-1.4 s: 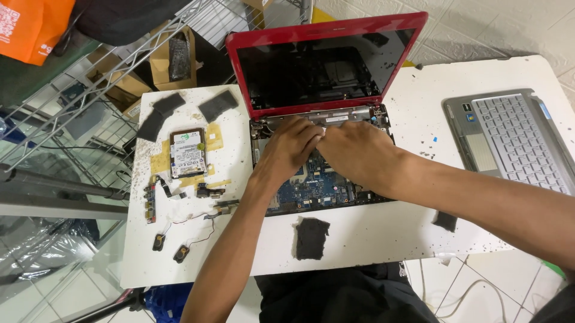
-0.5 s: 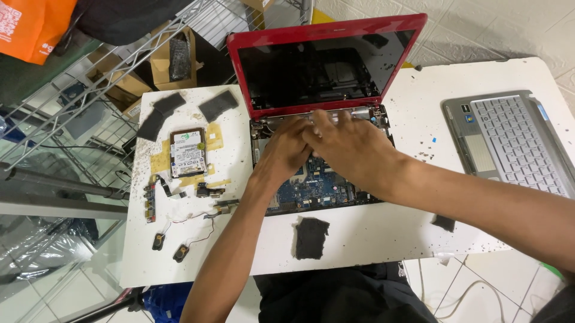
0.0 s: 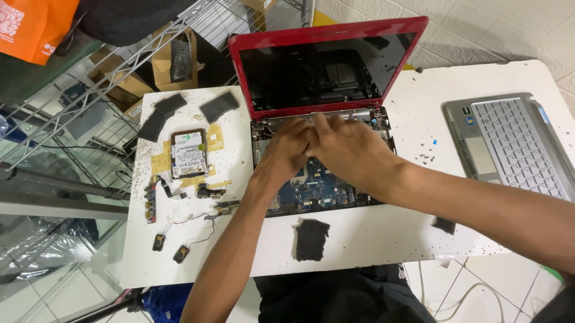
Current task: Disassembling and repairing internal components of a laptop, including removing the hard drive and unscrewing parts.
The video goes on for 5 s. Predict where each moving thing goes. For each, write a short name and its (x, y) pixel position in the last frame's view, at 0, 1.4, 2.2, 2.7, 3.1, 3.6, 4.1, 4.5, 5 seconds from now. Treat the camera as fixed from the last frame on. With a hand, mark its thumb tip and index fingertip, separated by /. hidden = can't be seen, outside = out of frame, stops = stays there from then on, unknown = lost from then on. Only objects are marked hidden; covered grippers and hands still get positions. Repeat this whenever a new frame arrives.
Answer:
orange and black screwdriver: hidden (375, 138) (387, 199) (395, 235) (417, 221) (455, 166) (458, 144) (443, 119) (410, 104)
left hand: (322, 140)/(314, 144) (338, 147)/(340, 141) (373, 191)/(366, 191) (378, 221)/(369, 215) (397, 214)/(396, 205) (362, 148)/(361, 144) (344, 145)/(340, 135) (352, 141)/(348, 120) (340, 134)/(334, 119)
right hand: (342, 149)/(333, 145) (386, 142)/(384, 131) (375, 191)/(369, 183) (385, 214)/(380, 207) (407, 204)/(410, 198) (447, 161)/(453, 155) (462, 146)/(461, 145) (431, 126)/(429, 127) (399, 107)/(403, 103)

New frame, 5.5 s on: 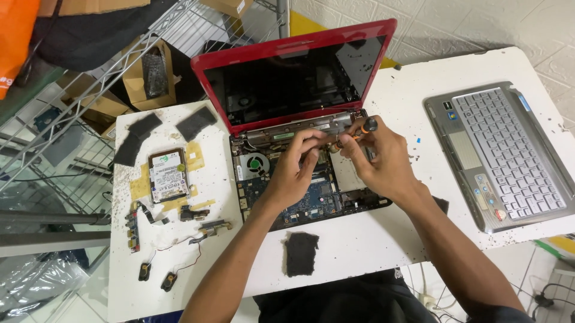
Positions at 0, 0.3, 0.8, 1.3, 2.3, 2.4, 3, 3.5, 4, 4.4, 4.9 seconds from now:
orange and black screwdriver: (352, 135) (373, 118) (367, 123) (354, 123) (335, 122) (338, 120) hidden hidden hidden hidden hidden
black display cable with white label: (323, 140) (321, 140) (325, 137) (313, 131) stops
left hand: (316, 150)/(322, 136) (312, 156)/(329, 131) (321, 161)/(329, 151) (310, 149)/(311, 149) (311, 152)/(311, 153) (312, 152)/(312, 153) (310, 153)/(310, 154) (309, 153)/(309, 154) (306, 154)/(312, 152) (304, 156)/(313, 153) (302, 158)/(312, 148)
right hand: (342, 139)/(351, 134) (368, 112)/(365, 107) (369, 116)/(367, 116) (346, 122)/(351, 121) (329, 129)/(330, 112) (331, 129)/(343, 102) (318, 128)/(325, 118) (329, 139)/(310, 127) (325, 135)/(312, 125) (327, 135)/(309, 130) (333, 131)/(328, 130)

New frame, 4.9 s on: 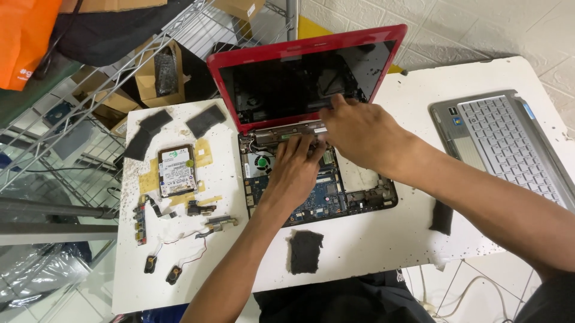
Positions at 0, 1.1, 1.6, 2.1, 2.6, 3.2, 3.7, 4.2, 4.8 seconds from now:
orange and black screwdriver: hidden hidden hidden hidden (357, 137) (393, 184) (500, 195) (505, 196) (506, 194)
left hand: (310, 157)/(321, 146) (310, 160)/(322, 147) (309, 160)/(321, 147) (311, 161)/(322, 147) (314, 160)/(324, 148) (357, 172)/(360, 168) (432, 184)/(429, 184) (442, 159)/(431, 158) (429, 171)/(434, 161)
right hand: (343, 130)/(338, 129) (346, 131)/(333, 131) (341, 131)/(327, 132) (356, 129)/(345, 128) (368, 141)/(367, 134) (397, 189)/(400, 183) (504, 209)/(502, 202) (508, 210)/(506, 203) (509, 208)/(505, 202)

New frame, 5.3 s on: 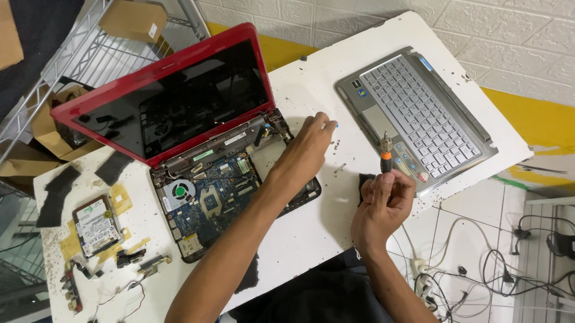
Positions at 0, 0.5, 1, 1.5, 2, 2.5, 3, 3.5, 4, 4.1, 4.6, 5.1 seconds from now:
orange and black screwdriver: (386, 161) (386, 160) (386, 160) (386, 160) (383, 160) (346, 166) (216, 149) (198, 136) (230, 123) (231, 131) (221, 148) (218, 136)
thin black antenna wire: (211, 179) (211, 179) (211, 179) (211, 179) (211, 179) (211, 179) (215, 175) (213, 172) (215, 160) (216, 161) (174, 173) (184, 176)
left hand: (319, 142)/(331, 131) (319, 146)/(334, 133) (325, 150)/(333, 149) (329, 172)/(328, 180) (324, 142)/(324, 142) (163, 166)/(170, 160) (152, 187)/(166, 185) (153, 189)/(166, 191) (183, 184)/(185, 185) (176, 181)/(179, 182) (134, 180)/(139, 177) (138, 187)/(152, 178)
right hand: (391, 174)/(388, 170) (390, 173)/(388, 169) (391, 173)/(389, 168) (391, 173)/(389, 169) (388, 174)/(385, 170) (355, 173)/(356, 176) (216, 150)/(211, 141) (198, 138)/(205, 119) (231, 115)/(226, 107) (231, 122)/(218, 130) (220, 170)/(211, 167) (207, 160)/(212, 158)

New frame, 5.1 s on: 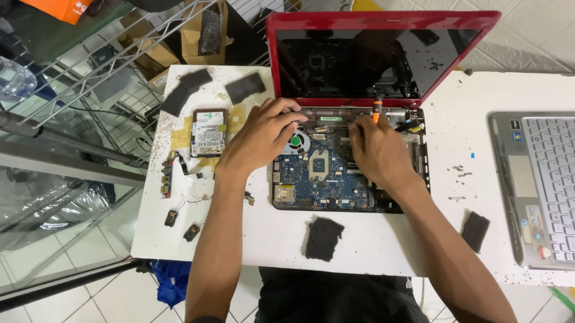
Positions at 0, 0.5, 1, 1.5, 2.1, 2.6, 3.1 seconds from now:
orange and black screwdriver: (376, 113) (394, 114) (431, 161) (435, 177) (418, 213) (429, 217) (346, 159)
thin black antenna wire: (304, 132) (311, 134) (308, 133) (311, 103) (314, 59) (313, 56) (309, 56)
left hand: (294, 125)/(306, 122) (306, 138)/(313, 134) (314, 140)/(309, 140) (308, 120)/(307, 124) (293, 109)/(299, 110) (293, 113)/(305, 92) (277, 107)/(283, 90)
right hand: (354, 130)/(354, 130) (365, 125)/(362, 133) (416, 168)/(399, 160) (417, 176)/(449, 167) (401, 204)/(442, 196) (419, 209)/(462, 206) (333, 159)/(367, 149)

